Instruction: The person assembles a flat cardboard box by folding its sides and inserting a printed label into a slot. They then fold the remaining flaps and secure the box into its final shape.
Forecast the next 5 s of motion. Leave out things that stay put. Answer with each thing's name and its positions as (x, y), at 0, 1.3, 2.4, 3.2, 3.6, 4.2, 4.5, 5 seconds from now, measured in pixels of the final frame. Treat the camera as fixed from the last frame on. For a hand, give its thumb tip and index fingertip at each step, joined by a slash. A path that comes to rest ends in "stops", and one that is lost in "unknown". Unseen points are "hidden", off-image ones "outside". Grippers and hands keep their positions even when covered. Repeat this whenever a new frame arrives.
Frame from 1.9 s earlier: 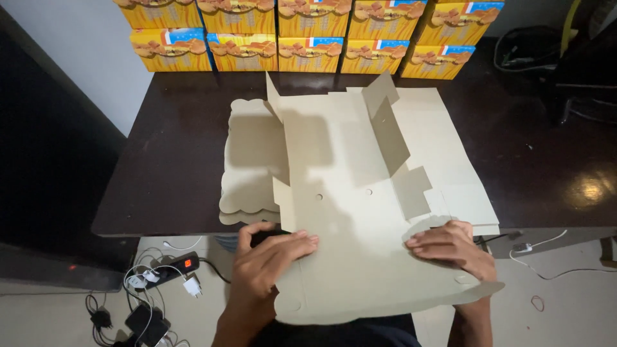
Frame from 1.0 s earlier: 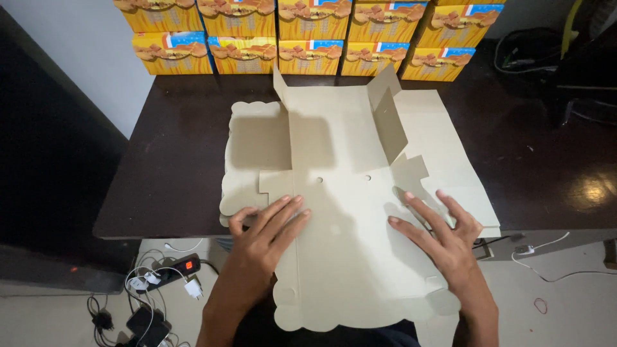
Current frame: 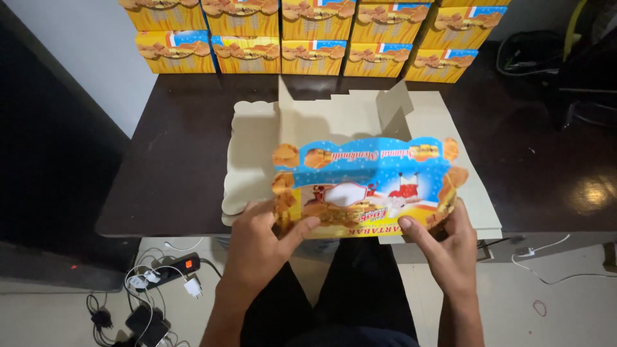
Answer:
printed cardboard martabak box blank: (355, 183) (345, 171) (346, 175) (346, 181) (346, 180) (360, 182) (360, 181) (361, 175)
left hand: (313, 221)/(297, 215) (318, 206)/(285, 169) (351, 237)/(353, 230) (344, 247)/(345, 242) (347, 256)/(345, 243) (310, 248)/(314, 239) (309, 234)/(308, 233) (316, 234)/(279, 186)
right hand: (404, 222)/(425, 203) (391, 199)/(398, 176) (365, 242)/(364, 233) (392, 253)/(388, 248) (406, 253)/(416, 248) (417, 251)/(419, 253) (411, 249)/(418, 248) (423, 235)/(444, 205)

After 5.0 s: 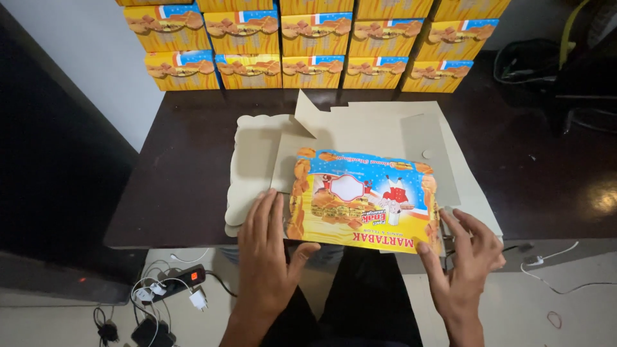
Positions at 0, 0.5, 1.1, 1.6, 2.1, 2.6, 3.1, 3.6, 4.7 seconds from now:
printed cardboard martabak box blank: (361, 185) (362, 212) (361, 242) (360, 264) (368, 261) (364, 225) (362, 183) (342, 188) (341, 186)
left hand: (317, 244)/(281, 198) (300, 251)/(303, 265) (278, 250)/(293, 224) (273, 255)/(295, 255) (285, 275)/(303, 246) (307, 270)/(311, 243) (303, 225)/(279, 219) (310, 228)/(297, 192) (324, 242)/(320, 209)
right hand: (424, 243)/(444, 213) (432, 244)/(426, 247) (440, 277)/(433, 277) (458, 292)/(421, 278) (444, 285)/(421, 261) (432, 251)/(433, 250) (411, 221)/(414, 214) (393, 211)/(433, 179) (411, 225)/(418, 206)

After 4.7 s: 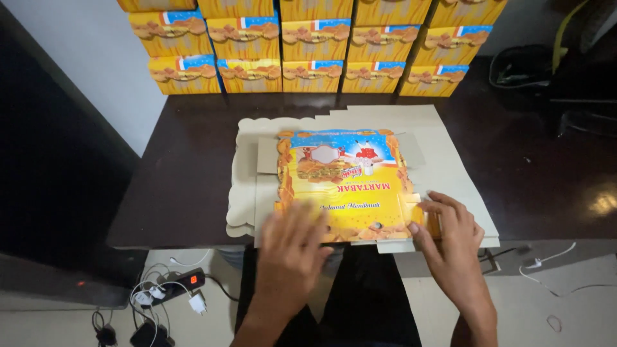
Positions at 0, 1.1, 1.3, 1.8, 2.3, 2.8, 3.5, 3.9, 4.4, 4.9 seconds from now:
printed cardboard martabak box blank: (343, 189) (369, 209) (363, 224) (352, 239) (369, 235) (344, 213) (335, 207) (337, 198) (334, 183) (333, 175)
left hand: (326, 243)/(322, 211) (367, 318)/(268, 233) (315, 292)/(277, 254) (299, 305)/(283, 292) (350, 314)/(329, 286) (257, 200)/(221, 172) (318, 271)/(306, 232) (400, 330)/(404, 311) (344, 242)/(321, 240) (332, 207)/(323, 194)
right hand: (412, 227)/(418, 209) (373, 275)/(380, 277) (289, 235)/(294, 232) (450, 302)/(456, 306) (519, 293)/(513, 268) (444, 332)/(472, 290) (418, 295)/(394, 264) (385, 277)/(381, 266) (367, 253)/(389, 236) (351, 205)/(376, 188)

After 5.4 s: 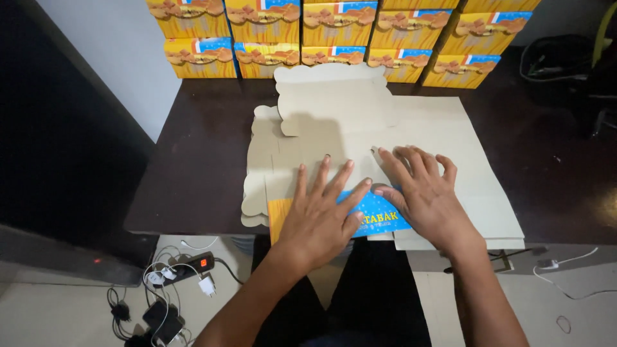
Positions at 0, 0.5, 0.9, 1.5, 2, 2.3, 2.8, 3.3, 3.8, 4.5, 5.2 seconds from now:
printed cardboard martabak box blank: (351, 166) (350, 164) (360, 193) (384, 187) (403, 166) (398, 176) (379, 183) (379, 212) (422, 162) (416, 149) (396, 150)
left hand: (362, 213)/(368, 180) (362, 222)/(368, 183) (352, 277)/(373, 214) (377, 222)/(393, 128) (376, 187)/(411, 112) (410, 221)/(445, 219) (331, 229)/(336, 249) (296, 266)/(305, 268) (339, 130)/(340, 131) (360, 182)/(351, 178) (359, 165)/(359, 151)
right hand: (381, 190)/(379, 154) (392, 194)/(384, 158) (449, 231)/(423, 190) (553, 221)/(475, 217) (455, 213)/(453, 213) (487, 194)/(510, 164) (478, 218)/(462, 227) (449, 276)/(441, 293) (404, 219)/(397, 198) (390, 211)/(387, 184) (383, 219)/(379, 196)

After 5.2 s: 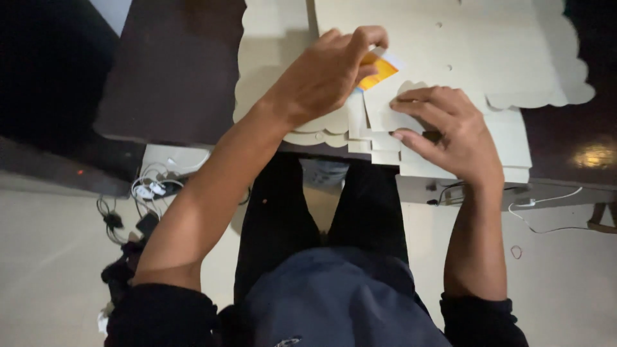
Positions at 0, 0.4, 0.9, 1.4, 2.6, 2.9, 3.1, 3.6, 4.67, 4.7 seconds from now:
printed cardboard martabak box blank: (424, 50) (432, 42) (441, 20) (445, 4) (436, 54) (434, 47) (437, 44) (433, 40) (442, 40) (442, 40)
left hand: (375, 70)/(381, 48) (377, 48)/(390, 44) (372, 54)/(380, 38) (380, 44)/(404, 36) (380, 81)/(397, 42) (373, 82)/(419, 51) (373, 89)/(425, 54) (375, 97)/(423, 56) (375, 87)/(402, 55) (375, 88)/(403, 56)
right hand: (393, 135)/(393, 108) (396, 123)/(398, 99) (396, 121)/(398, 92) (392, 110)/(395, 90) (378, 95)/(381, 96) (387, 93)/(390, 95) (395, 91)/(397, 97) (395, 85)/(396, 96) (401, 75)/(402, 94) (400, 76)/(402, 93)

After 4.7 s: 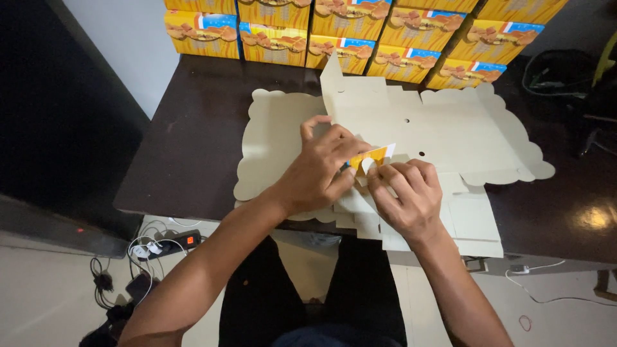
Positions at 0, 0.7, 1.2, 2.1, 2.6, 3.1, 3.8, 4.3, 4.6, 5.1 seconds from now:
left hand: (353, 172)/(374, 148) (369, 193)/(383, 154) (368, 192)/(383, 159) (368, 180)/(377, 153) (362, 170)/(380, 154) (358, 167)/(366, 160) (347, 154)/(356, 160) (353, 162)/(360, 164) (353, 164)/(357, 167) (363, 171)/(347, 161)
right hand: (371, 165)/(374, 179) (372, 170)/(372, 184) (368, 165)/(371, 179) (371, 169)/(372, 176) (373, 166)/(386, 163) (371, 167)/(380, 144) (376, 160)/(375, 150) (370, 159)/(370, 159) (371, 167)/(370, 164) (440, 166)/(437, 163)

